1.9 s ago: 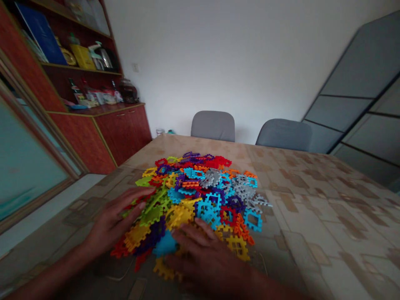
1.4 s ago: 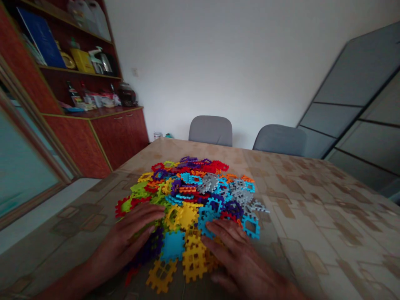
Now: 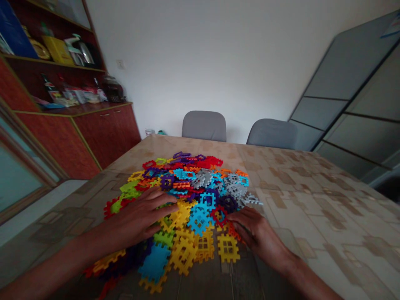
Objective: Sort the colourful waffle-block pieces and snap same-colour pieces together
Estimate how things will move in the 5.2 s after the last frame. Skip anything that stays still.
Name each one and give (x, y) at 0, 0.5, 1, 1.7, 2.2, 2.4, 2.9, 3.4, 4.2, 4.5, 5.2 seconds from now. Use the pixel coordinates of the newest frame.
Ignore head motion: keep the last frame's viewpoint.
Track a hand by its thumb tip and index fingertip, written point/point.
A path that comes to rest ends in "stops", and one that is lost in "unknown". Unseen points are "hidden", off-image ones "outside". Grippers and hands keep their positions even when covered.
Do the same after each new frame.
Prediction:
yellow window waffle piece: (227, 247) (227, 247) (229, 247) (233, 260) (240, 285) (241, 287) (242, 291) (243, 296) stops
yellow window waffle piece: (203, 245) (203, 245) (203, 245) (203, 245) (203, 245) (203, 245) (203, 245) (204, 244) (213, 240) (215, 260) (215, 264)
yellow window waffle piece: (183, 252) (183, 252) (183, 252) (183, 252) (183, 252) (184, 253) (186, 255) (188, 252) (197, 272) (196, 274) (197, 295)
left hand: (159, 218)/(180, 211) (159, 220)/(182, 213) outside outside outside (200, 283)/(209, 274) (176, 263)/(192, 233) (180, 255)/(195, 232) (188, 287)/(202, 253) (188, 294)/(204, 258) outside/(204, 277)
right hand: (233, 225)/(226, 226) (233, 225)/(225, 227) (232, 269)/(222, 241) (238, 287)/(225, 244) outside/(225, 252) outside/(222, 252) outside/(223, 255) (212, 272)/(200, 233) (226, 247)/(214, 234) (230, 241)/(220, 240) (222, 259)/(202, 253)

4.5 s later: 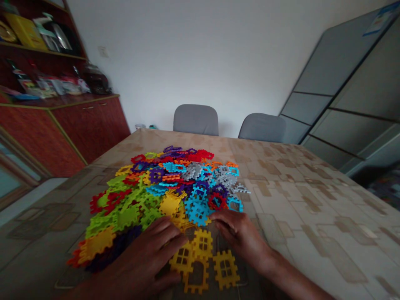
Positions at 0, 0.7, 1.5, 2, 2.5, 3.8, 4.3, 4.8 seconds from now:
yellow window waffle piece: (202, 244) (202, 248) (196, 248) (195, 245) (195, 239) (227, 269) stops
yellow window waffle piece: (182, 257) (182, 275) (180, 285) hidden hidden (193, 273) stops
left hand: (177, 276)/(191, 243) (176, 294)/(191, 260) outside/(182, 273) unknown
right hand: (217, 227)/(207, 227) (209, 243)/(190, 239) (204, 248)/(189, 244) (202, 243)/(192, 238) (203, 253)/(195, 232) (246, 298)/(220, 252) (234, 298)/(222, 256) outside/(219, 254)

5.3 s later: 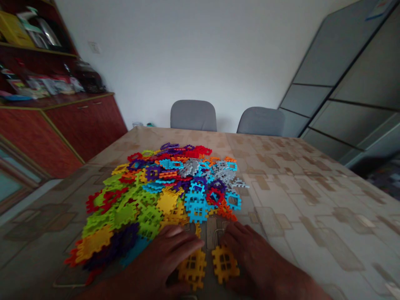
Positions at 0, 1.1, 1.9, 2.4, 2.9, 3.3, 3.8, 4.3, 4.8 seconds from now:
yellow arch-door waffle piece: hidden hidden (171, 190) (162, 181) (168, 226) (169, 237) (171, 237) hidden hidden
left hand: (191, 290)/(204, 244) outside/(206, 249) (164, 193)/(167, 191) (155, 181)/(157, 176) (163, 207)/(172, 197) (161, 254)/(184, 222) (161, 250)/(187, 223) (190, 269)/(217, 230) (182, 275)/(197, 238)
right hand: (229, 293)/(218, 247) (232, 290)/(218, 246) (224, 252)/(220, 246) (225, 240)/(221, 249) (227, 242)/(218, 248) (229, 241)/(218, 245) (230, 240)/(219, 238) (242, 214)/(236, 218) (235, 286)/(219, 247)

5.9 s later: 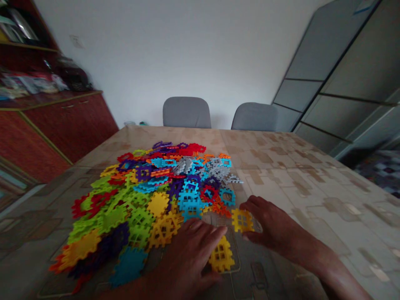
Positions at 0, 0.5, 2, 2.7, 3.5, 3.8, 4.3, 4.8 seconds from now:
yellow window waffle piece: (242, 220) (219, 253) (222, 253) (222, 250) stops
solid yellow waffle piece: (158, 203) (158, 203) (158, 203) (158, 203) (159, 209) (142, 195) (148, 198) (148, 198)
left hand: (218, 283)/(226, 233) (162, 232)/(171, 211) (176, 282)/(200, 247) (161, 219)/(164, 200) (156, 219)/(165, 194) (145, 205)/(149, 184) (151, 239)/(173, 223) (158, 241)/(182, 218)
right hand: (247, 232)/(238, 215) (226, 279)/(214, 241) (232, 282)/(215, 238) (230, 284)/(215, 232) (232, 275)/(214, 235) (234, 267)/(216, 236) (234, 269)/(215, 233) (233, 281)/(216, 232)

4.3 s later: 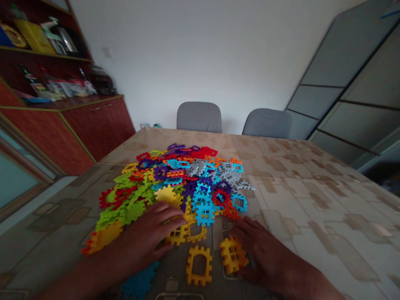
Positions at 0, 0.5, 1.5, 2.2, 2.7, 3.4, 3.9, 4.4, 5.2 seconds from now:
yellow window waffle piece: (177, 232) (183, 232) (240, 257) (234, 254) stops
yellow arch-door waffle piece: (196, 230) (196, 230) (196, 230) (196, 230) (196, 230) (196, 230) (197, 220) (194, 220) (187, 214)
left hand: (165, 236)/(186, 222) (173, 239)/(195, 218) (185, 234)/(194, 228) (188, 233)/(195, 224) (195, 236)/(197, 219) (195, 239)/(198, 218) (188, 218)/(198, 201) (191, 225)/(199, 216) (180, 215)/(191, 217)
right hand: (245, 276)/(226, 238) (245, 288)/(227, 236) (246, 244)/(255, 259) (240, 290)/(225, 240) (243, 282)/(224, 245) stops

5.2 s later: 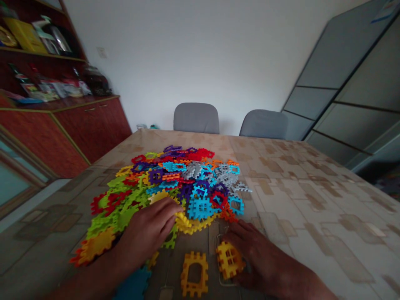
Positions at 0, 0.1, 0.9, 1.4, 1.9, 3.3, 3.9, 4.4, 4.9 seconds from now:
yellow arch-door waffle piece: (182, 219) (185, 233) (195, 270) (193, 273) (192, 278) (194, 271) stops
left hand: (175, 221)/(186, 222) (173, 218)/(186, 222) (192, 289)/(204, 246) outside/(208, 248) (175, 277)/(218, 282) (181, 295)/(206, 248) outside/(208, 250) (172, 234)/(186, 229) (192, 280)/(199, 287)
right hand: (237, 287)/(219, 247) (238, 286)/(220, 248) (237, 284)/(219, 249) (238, 286)/(220, 248) (237, 282)/(221, 252) (237, 283)/(222, 250) (236, 285)/(219, 249) (233, 262)/(218, 233) (192, 239)/(185, 238)

